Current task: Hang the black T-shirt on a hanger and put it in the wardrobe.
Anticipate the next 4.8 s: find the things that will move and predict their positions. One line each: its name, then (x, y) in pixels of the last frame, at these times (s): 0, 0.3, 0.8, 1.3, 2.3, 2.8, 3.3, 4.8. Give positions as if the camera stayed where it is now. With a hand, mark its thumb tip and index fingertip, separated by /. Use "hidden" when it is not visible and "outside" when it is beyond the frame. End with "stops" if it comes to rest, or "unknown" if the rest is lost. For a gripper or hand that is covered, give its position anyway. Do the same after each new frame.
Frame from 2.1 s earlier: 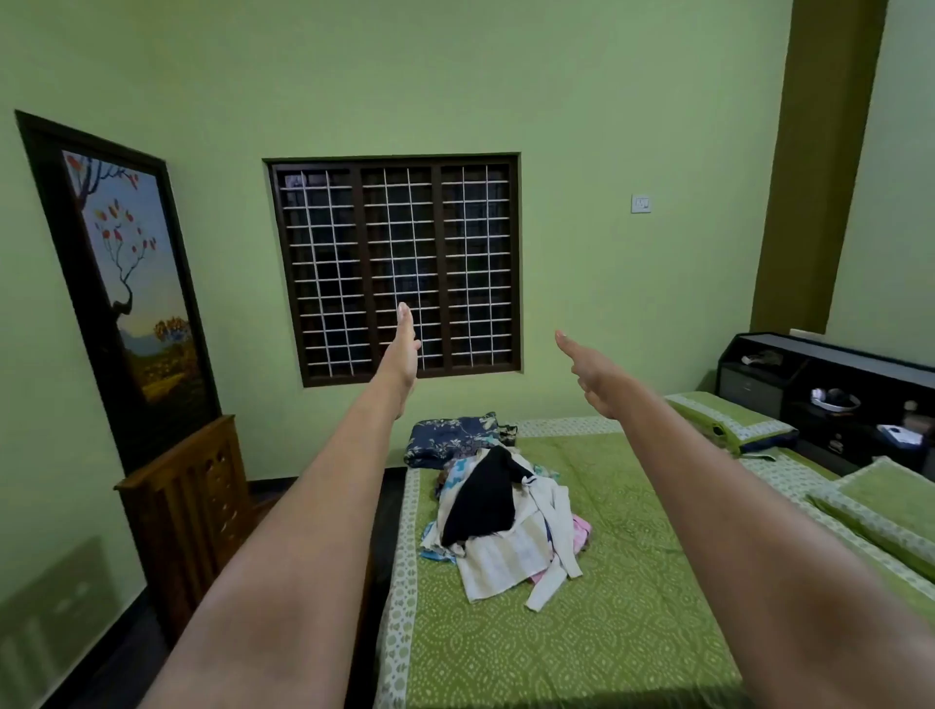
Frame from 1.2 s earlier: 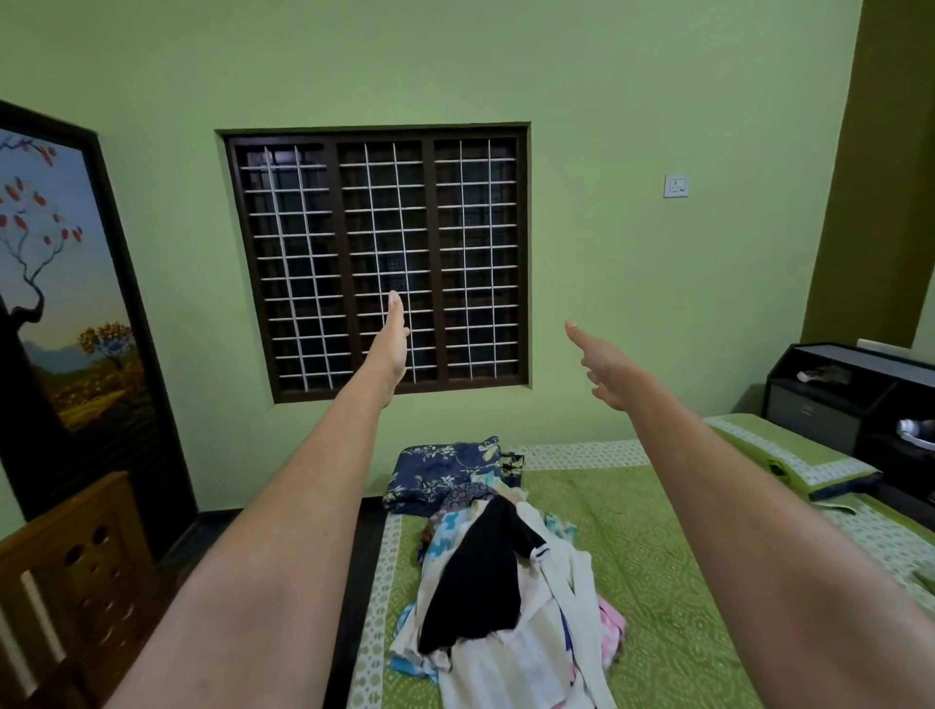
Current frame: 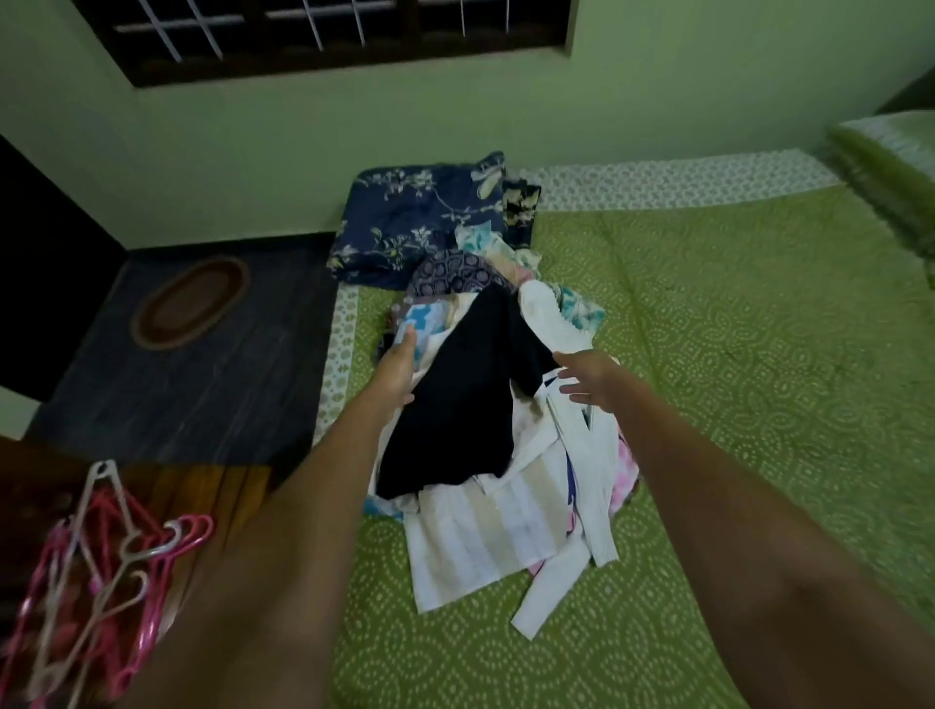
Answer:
black San Francisco T-shirt: (465, 395) (465, 395) (472, 399) (441, 330) (523, 455) (459, 464) (459, 567) (505, 679)
left hand: (411, 319)/(409, 339) (441, 363)/(438, 376) (490, 378)/(462, 327) (416, 173)/(415, 180) (376, 373)/(361, 357) (306, 534)/(351, 522) (261, 676)/(316, 618) outside
right hand: (557, 354)/(560, 365) (530, 388)/(545, 383) (500, 339)/(503, 336) (458, 298)/(455, 236) (473, 413)/(514, 377) (588, 424)/(579, 408) (585, 634)/(564, 597) outside

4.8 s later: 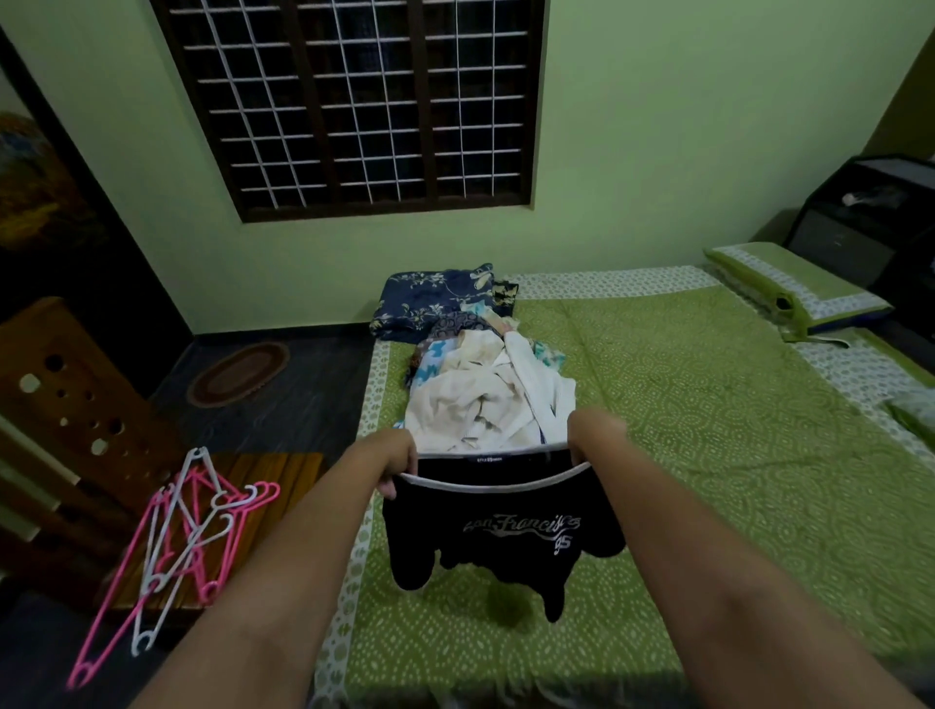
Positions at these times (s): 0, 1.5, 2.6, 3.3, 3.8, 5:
black San Francisco T-shirt: (500, 529) (459, 482) (459, 482) (459, 482) (485, 518) (485, 448)
white plastic hanger: (187, 526) (187, 526) (204, 498) (482, 413) (517, 440) (521, 381)
left hand: (391, 470)/(412, 489) (120, 540)/(130, 543) (175, 525)/(169, 528) (455, 466)/(462, 452) (476, 460)/(475, 452) (479, 376)/(472, 372)
right hand: (584, 448)/(582, 436) (246, 469)/(239, 474) (259, 470)/(262, 472) (510, 410)/(505, 416) (540, 435)/(536, 440) (523, 367)/(524, 377)

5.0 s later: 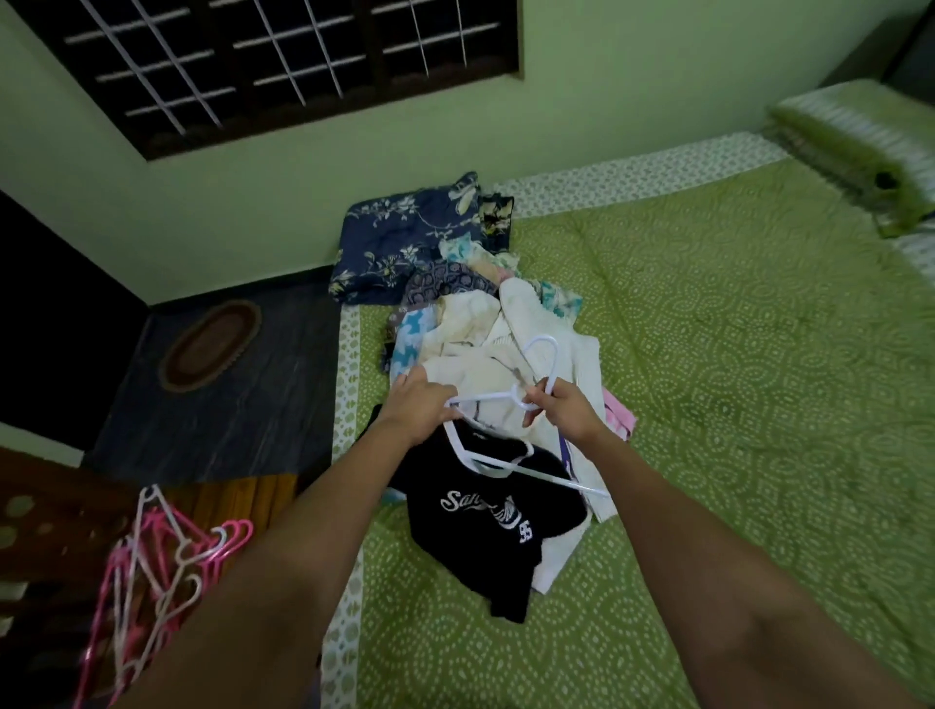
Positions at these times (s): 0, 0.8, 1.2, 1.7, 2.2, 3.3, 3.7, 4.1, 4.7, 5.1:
black San Francisco T-shirt: (482, 512) (380, 397) (345, 417) (371, 522) (470, 516) hidden hidden hidden hidden hidden
white plastic hanger: (523, 431) (451, 245) (403, 249) (348, 381) (477, 498) hidden hidden hidden hidden hidden
left hand: (460, 417)/(451, 404) (399, 223)/(378, 244) (359, 205)/(344, 239) (294, 300)/(289, 321) (424, 349)/(404, 364) unknown
right hand: (526, 394)/(529, 412) (397, 298)/(427, 296) (332, 272)/(336, 309) (541, 492)/(577, 476) (741, 561)/(733, 520) unknown

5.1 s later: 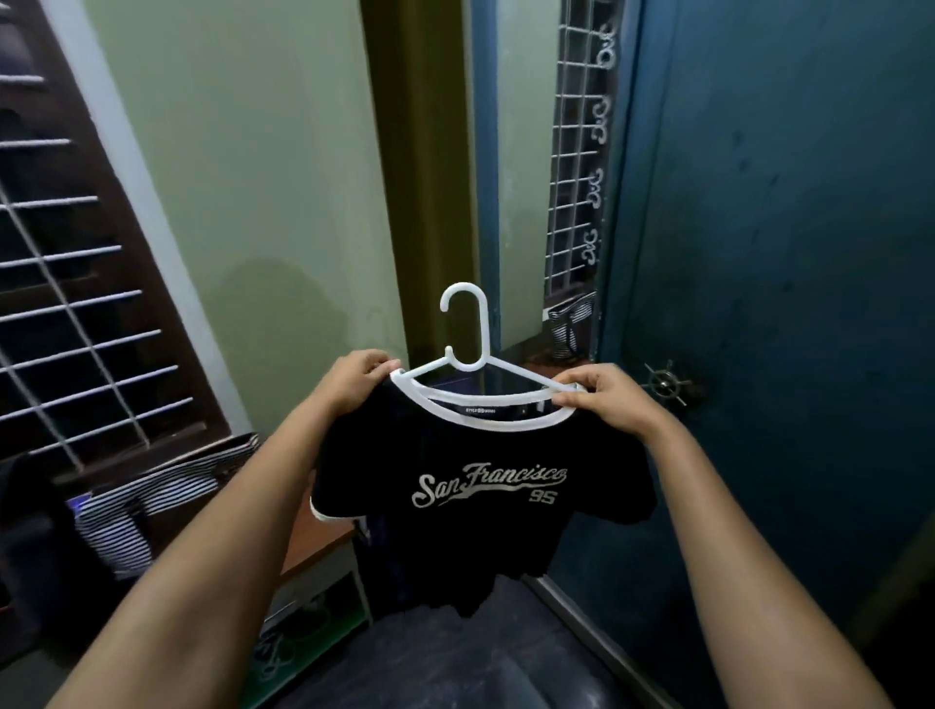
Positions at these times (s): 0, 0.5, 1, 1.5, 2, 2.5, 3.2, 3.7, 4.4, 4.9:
black San Francisco T-shirt: (475, 490) (545, 443) (524, 438) (512, 423) (548, 408) (522, 409) (501, 436) (591, 440) (688, 431) (760, 329)
white plastic hanger: (479, 374) (559, 335) (549, 328) (539, 342) (563, 345) (536, 347) (560, 287) (658, 289) (794, 229) (831, 166)
teal wardrobe door with knob: (774, 292) (774, 292) (774, 292) (768, 292) (792, 310) (753, 312) (720, 268) outside outside outside
mirrored wardrobe door: (548, 234) (548, 234) (548, 234) (548, 234) (548, 234) (548, 234) (548, 234) (548, 234) (548, 234) (546, 139)
left hand: (400, 358)/(396, 378) (491, 327)/(498, 325) (522, 333)/(535, 315) (542, 342)/(525, 349) (562, 339)/(554, 346) (534, 337)/(537, 340) (549, 267)/(557, 267) (653, 273)/(660, 273) (724, 179)/(723, 162) (663, 203)/(673, 183)
right hand: (554, 404)/(548, 399) (623, 390)/(610, 372) (609, 369)/(609, 360) (636, 366)/(663, 373) (652, 362)/(681, 380) (643, 377)/(676, 400) (677, 285)/(752, 234) outside (895, 255)/(912, 273) (920, 188)/(933, 202)

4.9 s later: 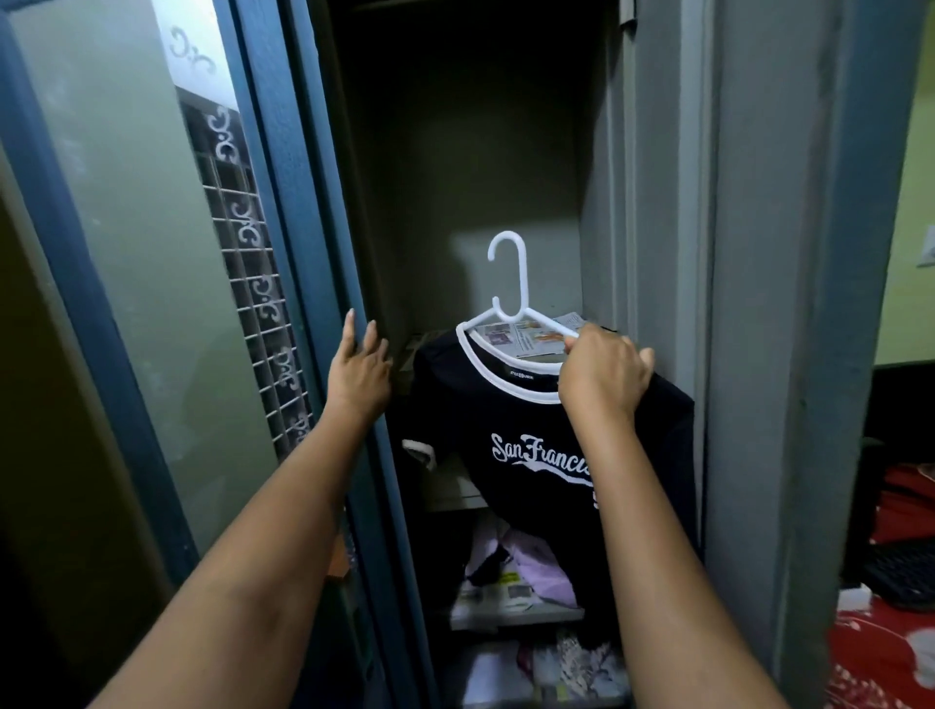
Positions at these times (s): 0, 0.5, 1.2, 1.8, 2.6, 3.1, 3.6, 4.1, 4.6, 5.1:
black San Francisco T-shirt: (541, 460) (459, 505) (196, 698) (255, 662) (391, 524) (403, 449) (396, 462) (356, 423) (431, 299) (489, 174)
white plastic hanger: (523, 322) (387, 345) (135, 413) (244, 391) (360, 342) (405, 325) (429, 307) (428, 261) (503, 118) (538, 19)
mirrored wardrobe door: (219, 322) (114, 378) outside (54, 434) (54, 434) (54, 434) (54, 434) hidden hidden hidden
left hand: (390, 366)/(386, 344) (253, 420)/(245, 375) outside outside (324, 348)/(318, 375) (381, 322)/(373, 346) (347, 353)/(340, 337) (349, 266)/(358, 260) (399, 185)/(362, 136) (411, 156)/(365, 97)
right hand: (587, 332)/(590, 338) (452, 343)/(451, 346) (223, 403)/(242, 412) (316, 401)/(307, 415) (456, 345)/(487, 339) (482, 322)/(493, 315) (502, 321)/(512, 327) (512, 265)/(519, 258) (599, 107)/(607, 110) (592, 3)/(591, 1)

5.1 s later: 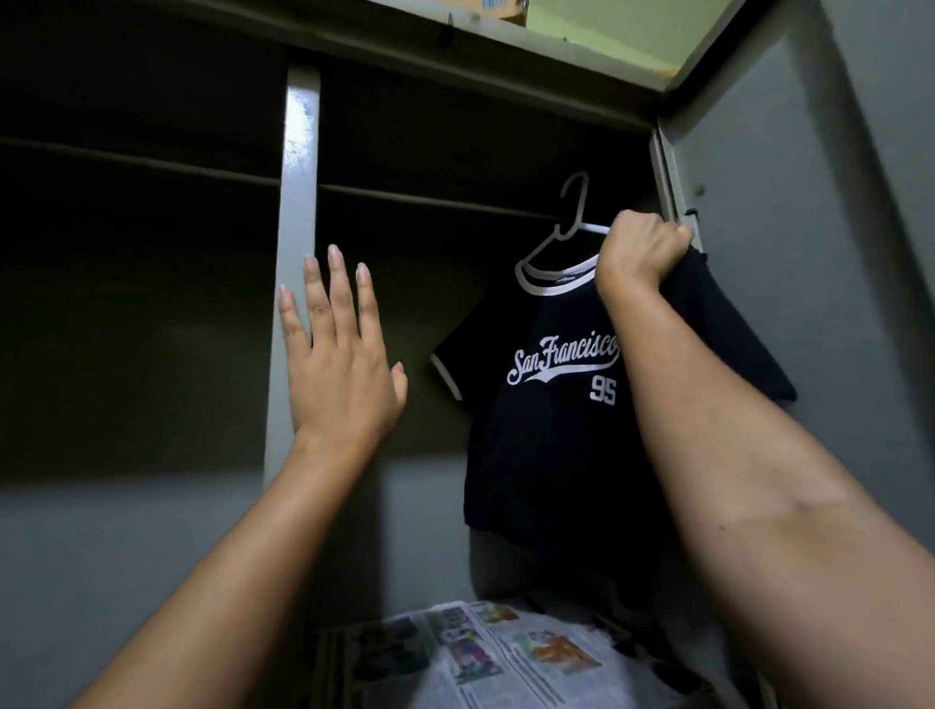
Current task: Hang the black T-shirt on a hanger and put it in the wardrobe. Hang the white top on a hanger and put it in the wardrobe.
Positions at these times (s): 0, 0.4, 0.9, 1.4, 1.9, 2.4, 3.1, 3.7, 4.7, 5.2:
white plastic hanger: (579, 237) (562, 260) (560, 256) (560, 256) (560, 256) hidden hidden hidden hidden hidden
left hand: (403, 356)/(357, 261) (404, 358)/(362, 269) (409, 381)/(367, 297) (466, 590)/(421, 566) outside unknown
right hand: (646, 233)/(632, 235) (609, 247)/(604, 252) (579, 349)/(598, 294) (559, 667)/(569, 681) outside unknown

